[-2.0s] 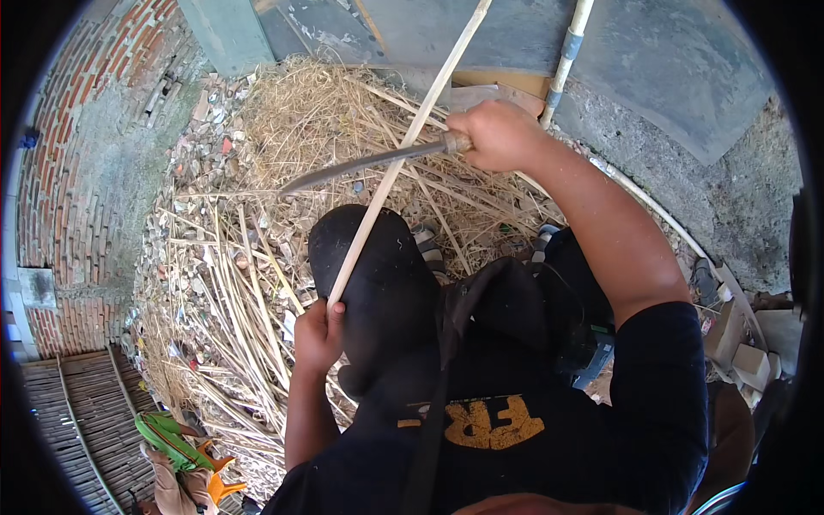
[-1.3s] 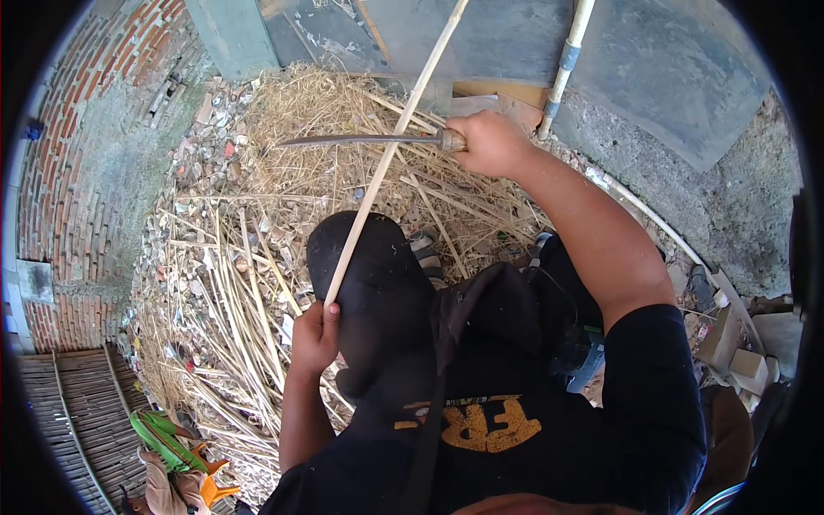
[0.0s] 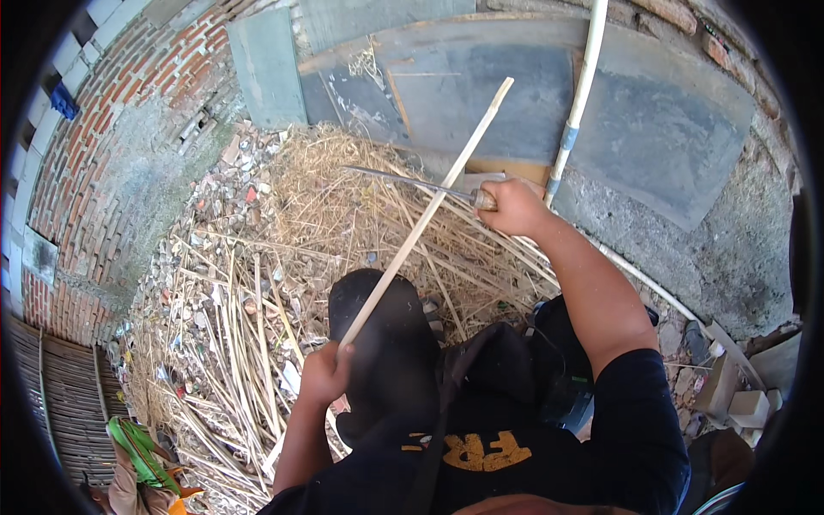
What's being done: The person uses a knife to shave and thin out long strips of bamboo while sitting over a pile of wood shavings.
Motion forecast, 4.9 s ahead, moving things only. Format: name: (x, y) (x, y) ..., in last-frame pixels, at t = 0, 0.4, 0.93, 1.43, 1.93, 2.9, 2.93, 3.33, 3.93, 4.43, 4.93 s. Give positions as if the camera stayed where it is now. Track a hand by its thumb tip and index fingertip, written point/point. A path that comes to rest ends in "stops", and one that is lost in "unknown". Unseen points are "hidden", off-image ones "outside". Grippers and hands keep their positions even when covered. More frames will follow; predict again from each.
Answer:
long knife with wooden handle: (420, 183) (424, 185) (425, 186) (421, 186) (419, 205) (423, 228) (420, 229) (405, 220) (397, 240) (394, 250) (405, 223)
long thin bamboo strip: (406, 248) (404, 253) (404, 255) (402, 256) (399, 261) (393, 258) (392, 259) (386, 261) (388, 256) (390, 261) (397, 259)
left hand: (350, 347)/(339, 362) (350, 350)/(339, 365) (350, 353)/(338, 365) (348, 355)/(337, 368) (343, 363)/(334, 376) (346, 357)/(336, 370) stops
right hand: (483, 212)/(487, 199) (486, 217)/(491, 202) (491, 218)/(485, 193) (489, 215)/(487, 195) (491, 223)/(493, 206) (496, 233)/(491, 213) (494, 234)/(489, 215) (477, 229)/(473, 215) (471, 248)/(462, 234) (472, 247)/(464, 240) (481, 230)/(473, 219)

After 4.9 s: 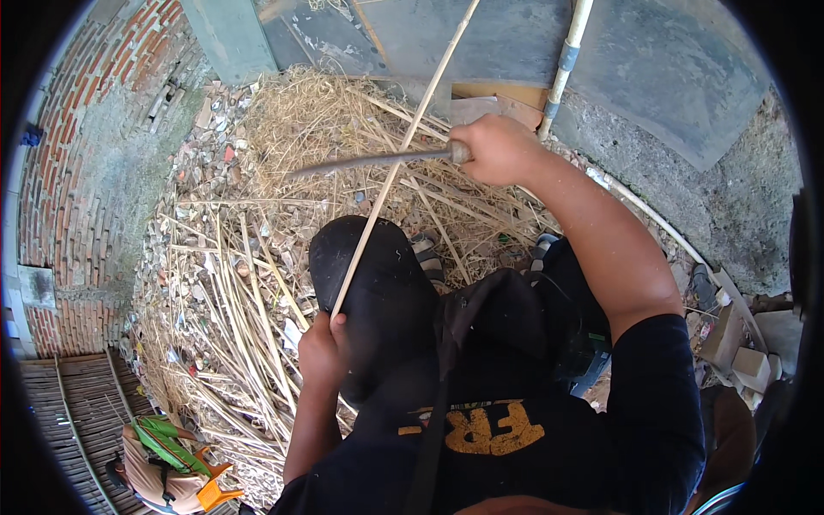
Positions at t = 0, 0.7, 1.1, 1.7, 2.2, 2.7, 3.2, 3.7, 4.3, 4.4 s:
long knife with wooden handle: (384, 158) (383, 190) (385, 156) (384, 131) (382, 172) stops
right hand: (474, 160)/(463, 147) (471, 176)/(460, 161) (470, 170)/(462, 155) (472, 154)/(462, 141) (467, 170)/(457, 156) (471, 171)/(457, 156) (467, 174)/(464, 161) stops

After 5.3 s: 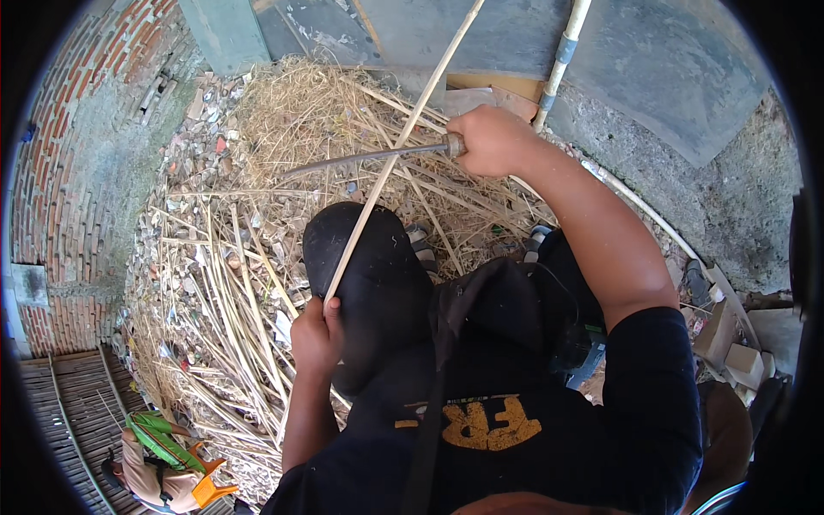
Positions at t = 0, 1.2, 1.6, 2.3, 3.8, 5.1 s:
long knife with wooden handle: (379, 154) (384, 126) (398, 104) (382, 119) (365, 182) (362, 181)
right hand: (471, 156)/(460, 149) (469, 143)/(464, 134) (475, 130)/(469, 120) (465, 142)/(459, 125) (451, 175)/(449, 159) (451, 176)/(443, 161)

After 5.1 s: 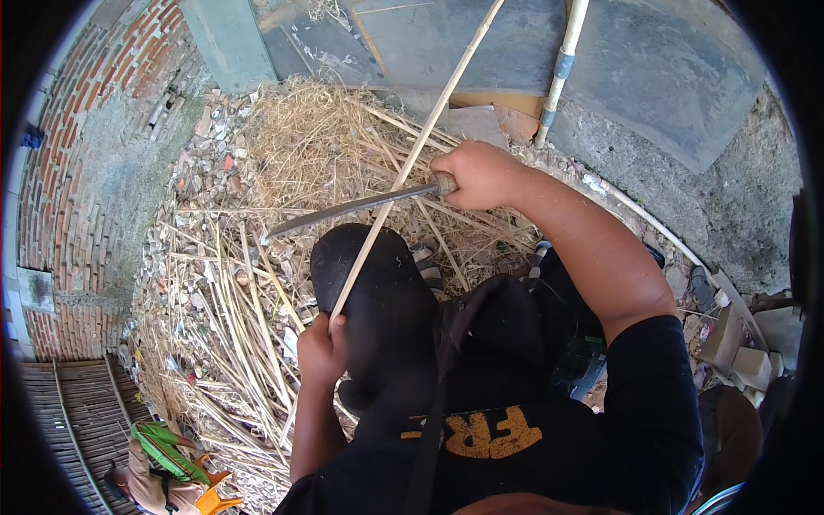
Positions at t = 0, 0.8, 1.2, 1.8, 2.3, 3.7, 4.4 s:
right hand: (454, 195)/(446, 180) (454, 197)/(447, 181) (456, 194)/(450, 181) (464, 191)/(458, 181) (464, 190)/(455, 185) (457, 185)/(448, 179) (462, 175)/(454, 166)

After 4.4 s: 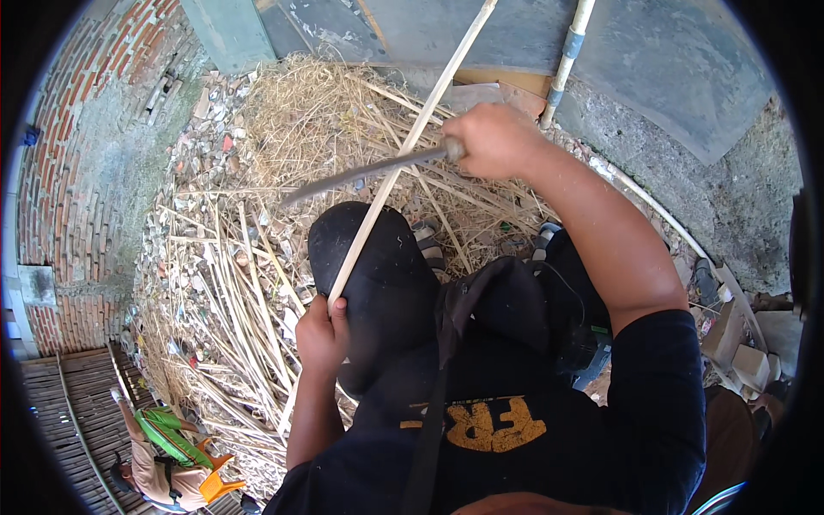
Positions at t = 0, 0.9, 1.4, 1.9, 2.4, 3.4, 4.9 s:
long knife with wooden handle: (380, 166) (378, 141) (372, 165) (374, 166) (373, 151) (398, 96) (387, 124)
long thin bamboo strip: (385, 189) (386, 185) (387, 187) (387, 185) (388, 182) (388, 175) (377, 171)
right hand: (469, 152)/(460, 142) (474, 140)/(470, 131) (469, 151)/(461, 139) (463, 150)/(459, 144) (469, 148)/(462, 137) (480, 125)/(475, 109) (480, 137)/(474, 121)

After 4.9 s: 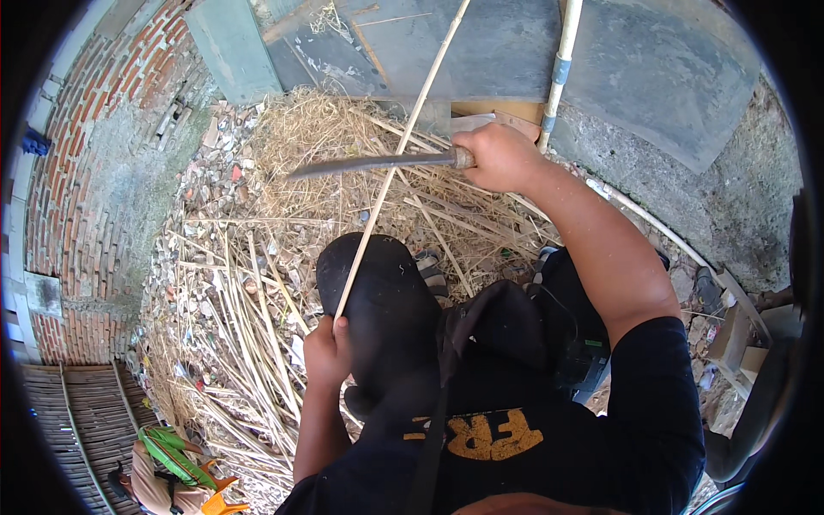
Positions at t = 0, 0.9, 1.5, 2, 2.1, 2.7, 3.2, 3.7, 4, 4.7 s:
long knife with wooden handle: (386, 161) (386, 179) (389, 173) (406, 127) (393, 163) (549, 65) (517, 102) (523, 127) hidden hidden
long thin bamboo strip: (379, 205) (378, 205) (380, 205) (375, 204) (387, 196) (305, 294) hidden hidden hidden hidden
left hand: (343, 316)/(337, 336) (344, 318)/(336, 337) (344, 317)/(336, 335) (346, 320)/(337, 335) (350, 315)/(339, 332) (305, 371)/(303, 384) (293, 422)/(280, 430) (366, 381)/(368, 390) (362, 389)/(362, 398) (352, 402)/(344, 395)
right hand: (473, 169)/(467, 154) (476, 171)/(468, 155) (479, 168)/(472, 153) (492, 148)/(482, 131) (480, 165)/(471, 150) (554, 109)/(564, 110) (547, 145)/(553, 138) (567, 157)/(575, 145) (598, 226)/(603, 215) unknown

